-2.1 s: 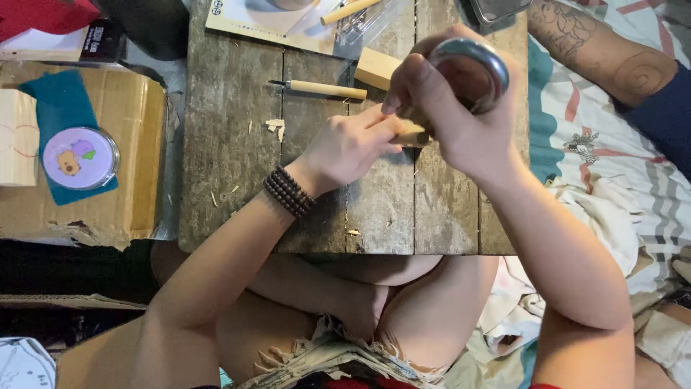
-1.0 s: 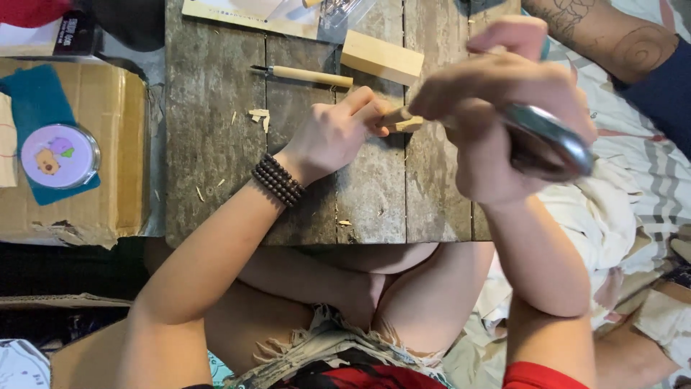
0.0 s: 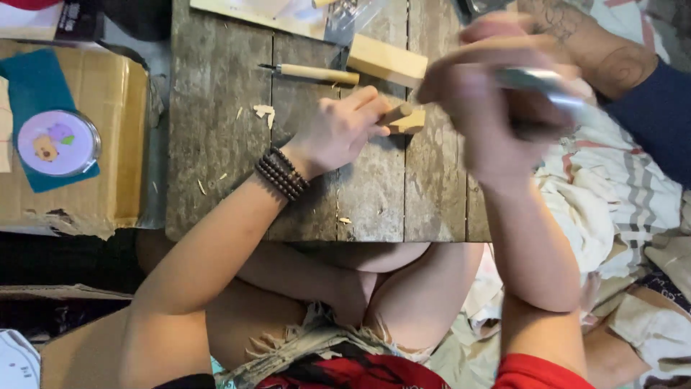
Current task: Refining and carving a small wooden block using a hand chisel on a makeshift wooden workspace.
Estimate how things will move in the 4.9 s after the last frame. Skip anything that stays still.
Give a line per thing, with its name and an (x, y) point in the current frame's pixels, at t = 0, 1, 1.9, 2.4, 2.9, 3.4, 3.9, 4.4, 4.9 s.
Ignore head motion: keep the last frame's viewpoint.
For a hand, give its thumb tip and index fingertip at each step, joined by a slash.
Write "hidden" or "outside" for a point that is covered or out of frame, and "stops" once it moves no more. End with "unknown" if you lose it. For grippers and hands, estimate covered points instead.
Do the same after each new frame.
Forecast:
brass padlock: (537, 102) (454, 90) (471, 79) (488, 68) stops
split wooden block with pen markings: (408, 121) (386, 86) (416, 98) (419, 122) (427, 109) (416, 142) (417, 146) (453, 112) (428, 140)
wooden-handled chisel: (393, 116) (336, 49) (368, 60) (383, 140) (383, 131) (389, 159) (387, 163) (405, 136) (402, 155)
left hand: (388, 120)/(390, 109) (341, 60)/(353, 60) (378, 91)/(352, 29) (387, 147)/(388, 134) (381, 142)/(387, 139) (397, 160)/(384, 156) (394, 162)/(384, 155) (410, 144)/(397, 146) (405, 162)/(387, 145)
right hand: (438, 77)/(441, 75) (446, 73)/(463, 50) (432, 100)/(444, 49) (432, 93)/(413, 62) (442, 87)/(432, 47) (425, 90)/(392, 89) (422, 89)/(384, 100) (498, 73)/(457, 58) (434, 71)/(393, 92)

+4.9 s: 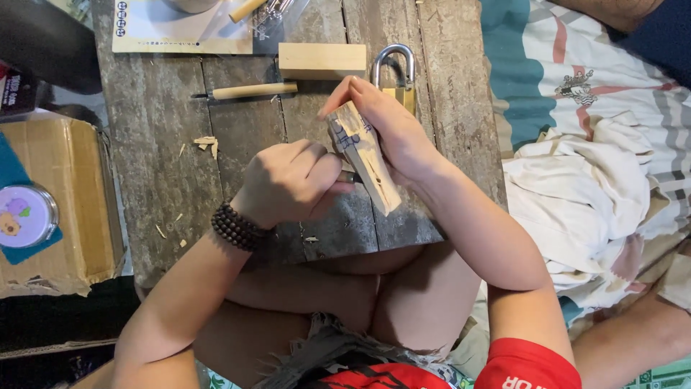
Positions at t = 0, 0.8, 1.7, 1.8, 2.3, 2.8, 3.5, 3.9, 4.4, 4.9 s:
split wooden block with pen markings: (364, 158) (368, 158) (399, 132) (399, 130) (376, 141) (374, 161) (369, 127) (371, 132) (361, 136) (355, 131)
wooden-handled chisel: (343, 176) (352, 178) (342, 168) (341, 168) (344, 172) (357, 179) (347, 154) (357, 159) (353, 163) (347, 158)
left hand: (343, 186)/(331, 166) (357, 176)/(331, 176) (350, 168)/(365, 144) (347, 168)/(364, 145) (347, 165)/(363, 152) (351, 184)/(353, 168) (344, 155)/(338, 153) (347, 163)/(345, 156) (346, 163)/(337, 162) (337, 159)/(330, 157)
right hand: (354, 84)/(321, 112) (348, 97)/(327, 125) (453, 88)/(406, 70) (454, 90)/(409, 69) (365, 75)/(337, 107) (338, 101)/(335, 142) (370, 75)/(338, 80) (370, 78)/(336, 88) (362, 84)/(330, 95) (362, 80)/(326, 83)

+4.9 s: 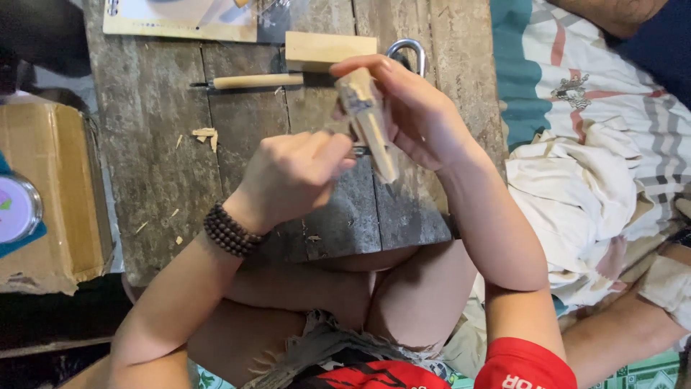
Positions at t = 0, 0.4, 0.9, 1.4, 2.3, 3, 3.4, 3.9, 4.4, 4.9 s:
split wooden block with pen markings: (367, 124) (367, 126) (363, 137) (366, 147) (365, 128) (360, 133) (359, 131) (359, 129) (352, 141) (338, 105)
wooden-handled chisel: (355, 151) (346, 152) (341, 163) (344, 174) (344, 181) (339, 187) (337, 184) (339, 185) (332, 164) (324, 139)
left hand: (345, 152)/(338, 150) (342, 161)/(342, 152) (342, 163)/(344, 147) (346, 170)/(346, 157) (367, 186)/(351, 124) (362, 183)/(349, 129) (360, 184)/(349, 141) (362, 181)/(348, 141) (357, 193)/(346, 154) (329, 148)/(325, 124)
right hand: (378, 71)/(338, 72) (504, 22)/outside (492, 25)/outside (483, 29)/outside (395, 74)/(333, 46) (386, 80)/(326, 50) (389, 79)/(322, 54) (387, 80)/(318, 58) (395, 86)/(316, 62) (370, 179)/(350, 42)

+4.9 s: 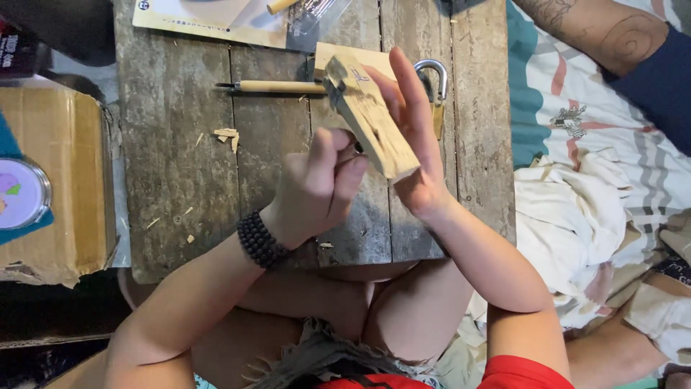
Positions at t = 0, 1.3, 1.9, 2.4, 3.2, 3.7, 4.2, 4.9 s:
split wooden block with pen markings: (370, 117) (386, 138) (383, 129) (385, 118) (406, 104) (418, 111) (417, 140) (415, 153)
wooden-handled chisel: (353, 149) (369, 161) (366, 151) (370, 140) (363, 154) (364, 162) (371, 167) (389, 177)
left hand: (357, 158)/(357, 134) (367, 161)/(357, 151) (368, 149)/(351, 142) (371, 139)/(353, 136) (373, 160)/(364, 171) (371, 166)/(372, 168) (371, 176)/(367, 174) (384, 181)/(382, 164)
right hand: (406, 193)/(392, 57) (457, 169)/(350, 84) (458, 128)/(341, 87) (461, 108)/(342, 84) (373, 184)/(436, 50) (357, 195)/(452, 63) (466, 84)/(422, 59) (422, 86)/(381, 95)

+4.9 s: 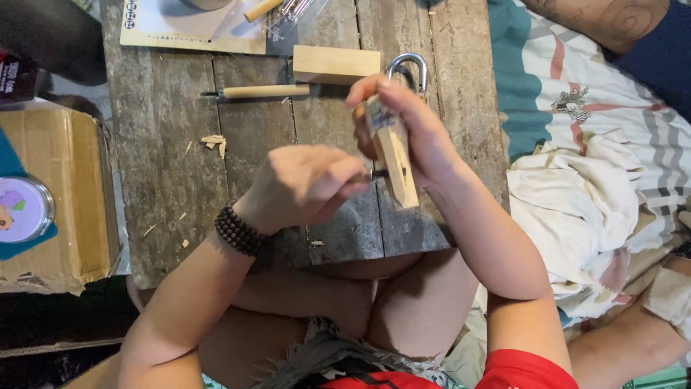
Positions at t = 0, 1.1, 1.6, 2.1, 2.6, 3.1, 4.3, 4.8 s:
split wooden block with pen markings: (392, 151) (421, 114) (414, 123) (400, 142) (385, 150) (389, 150) stops
wooden-handled chisel: (365, 176) (358, 103) (366, 125) (366, 156) (331, 149) (359, 171) (366, 168) (368, 172)
wooden-handled chisel: (259, 92) (275, 83) (308, 142) (310, 159) (320, 170) (319, 174) (343, 182) (347, 188)
left hand: (360, 180)/(358, 164) (295, 82)/(291, 78) (343, 134)/(351, 101) (348, 155)/(355, 135) (362, 168)/(360, 155) (361, 173)/(355, 165) (357, 171)/(355, 166) (363, 175)/(359, 167)
right hand: (391, 85)/(355, 98) (467, 55)/(433, 56) (444, 68)/(416, 69) (406, 79)/(383, 93) (390, 92)/(370, 103) (418, 94)/(394, 96) (383, 86)/(362, 109) (397, 79)/(371, 102)

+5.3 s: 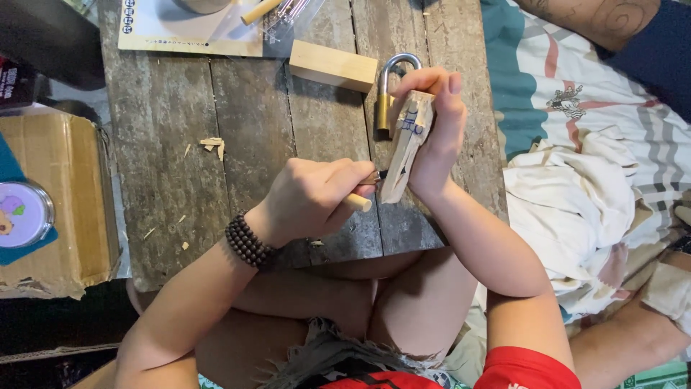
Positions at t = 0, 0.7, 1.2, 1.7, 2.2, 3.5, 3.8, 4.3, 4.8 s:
split wooden block with pen markings: (407, 147) (387, 184) (354, 123) (349, 102) (356, 92) (360, 91) (355, 88) (369, 87) (382, 94)
wooden-handled chisel: (373, 177) (373, 201) (336, 139) (325, 126) (327, 125) (329, 115) (326, 114) (338, 120) (335, 135)
wooden-handled chisel: (351, 200) (326, 202) (309, 181) (310, 161) (314, 155) (300, 135) (294, 137) (330, 162) (335, 182)
left hand: (369, 187)/(369, 170) (371, 210)/(359, 189) (343, 147)/(333, 162) (333, 125)/(326, 154) (333, 132)/(326, 151) (332, 127)/(322, 66) (332, 125)/(314, 64) (336, 136)/(309, 80) (347, 142)/(306, 85)
right hand: (455, 86)/(402, 94) (356, 124)/(344, 152) (402, 125)/(345, 57) (345, 126)/(321, 103) (353, 121)/(337, 105) (345, 125)/(357, 102) (344, 128)/(345, 105) (364, 128)/(354, 110) (373, 137)/(369, 95)

